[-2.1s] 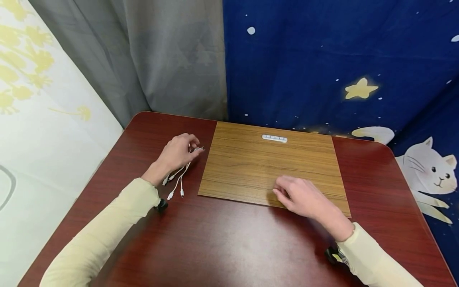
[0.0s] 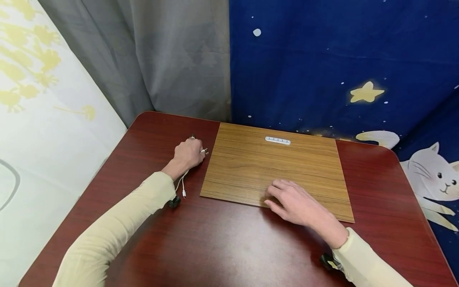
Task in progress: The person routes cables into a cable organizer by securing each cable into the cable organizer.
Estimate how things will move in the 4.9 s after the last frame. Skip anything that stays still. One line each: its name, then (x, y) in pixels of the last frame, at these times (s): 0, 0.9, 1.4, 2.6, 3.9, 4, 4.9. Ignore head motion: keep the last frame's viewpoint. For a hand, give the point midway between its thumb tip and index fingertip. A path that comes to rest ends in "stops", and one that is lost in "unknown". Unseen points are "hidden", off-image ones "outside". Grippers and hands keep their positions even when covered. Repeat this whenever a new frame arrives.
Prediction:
white USB cable: (183, 177) (187, 163) (185, 161) (205, 148) (229, 157) (233, 158) (258, 158)
left hand: (196, 154) (190, 141) (190, 137) (203, 123) (226, 131) (230, 132) (254, 134)
right hand: (264, 202) (259, 194) (255, 192) (202, 176) (226, 191) (229, 192) (254, 187)

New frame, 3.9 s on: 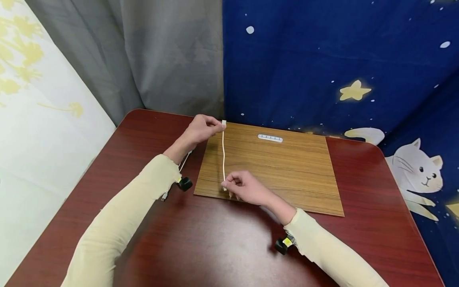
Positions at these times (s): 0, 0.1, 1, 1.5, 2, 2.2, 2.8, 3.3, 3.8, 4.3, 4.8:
white USB cable: (224, 154) (228, 155) (252, 155) (256, 156) (258, 157) (259, 156) (262, 153) stops
left hand: (220, 128) (224, 130) (248, 132) (252, 133) (255, 136) (256, 136) (258, 134) stops
right hand: (220, 188) (224, 189) (248, 185) (252, 183) (252, 182) (254, 181) (257, 176) (259, 174) stops

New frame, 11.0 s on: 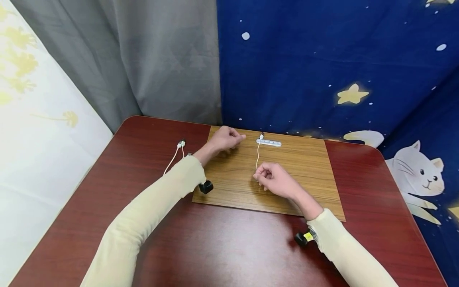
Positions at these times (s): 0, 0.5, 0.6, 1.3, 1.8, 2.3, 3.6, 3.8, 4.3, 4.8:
white USB cable: (180, 178) (180, 178) (180, 178) (180, 178) (174, 181) (175, 180) (182, 161) (186, 156) (189, 146) (194, 141)
left hand: (238, 139) (219, 141) (215, 142) (195, 146) (184, 155) (182, 157) (182, 147) (187, 142) (190, 129) (194, 121)
right hand: (251, 179) (251, 184) (251, 184) (245, 193) (241, 194) (243, 194) (239, 191) (236, 190) (228, 185) (218, 174)

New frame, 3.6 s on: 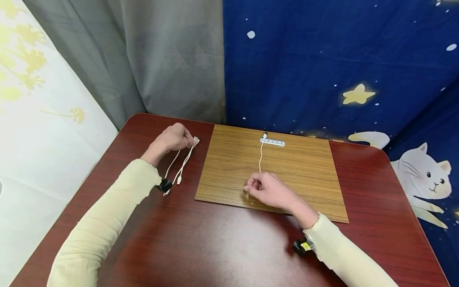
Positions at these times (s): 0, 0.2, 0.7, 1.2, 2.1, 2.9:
white USB cable: (186, 159) (190, 155) (194, 144) (199, 139) (203, 139) (216, 147)
left hand: (185, 145) (191, 141) (194, 127) (198, 119) (199, 114) (211, 118)
right hand: (242, 191) (239, 189) (231, 184) (221, 173) (195, 172) (211, 182)

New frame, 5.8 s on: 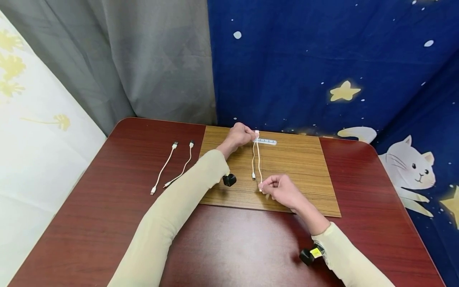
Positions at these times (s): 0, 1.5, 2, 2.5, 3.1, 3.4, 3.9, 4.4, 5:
right hand: (256, 189) (257, 182) (257, 181) (259, 179) stops

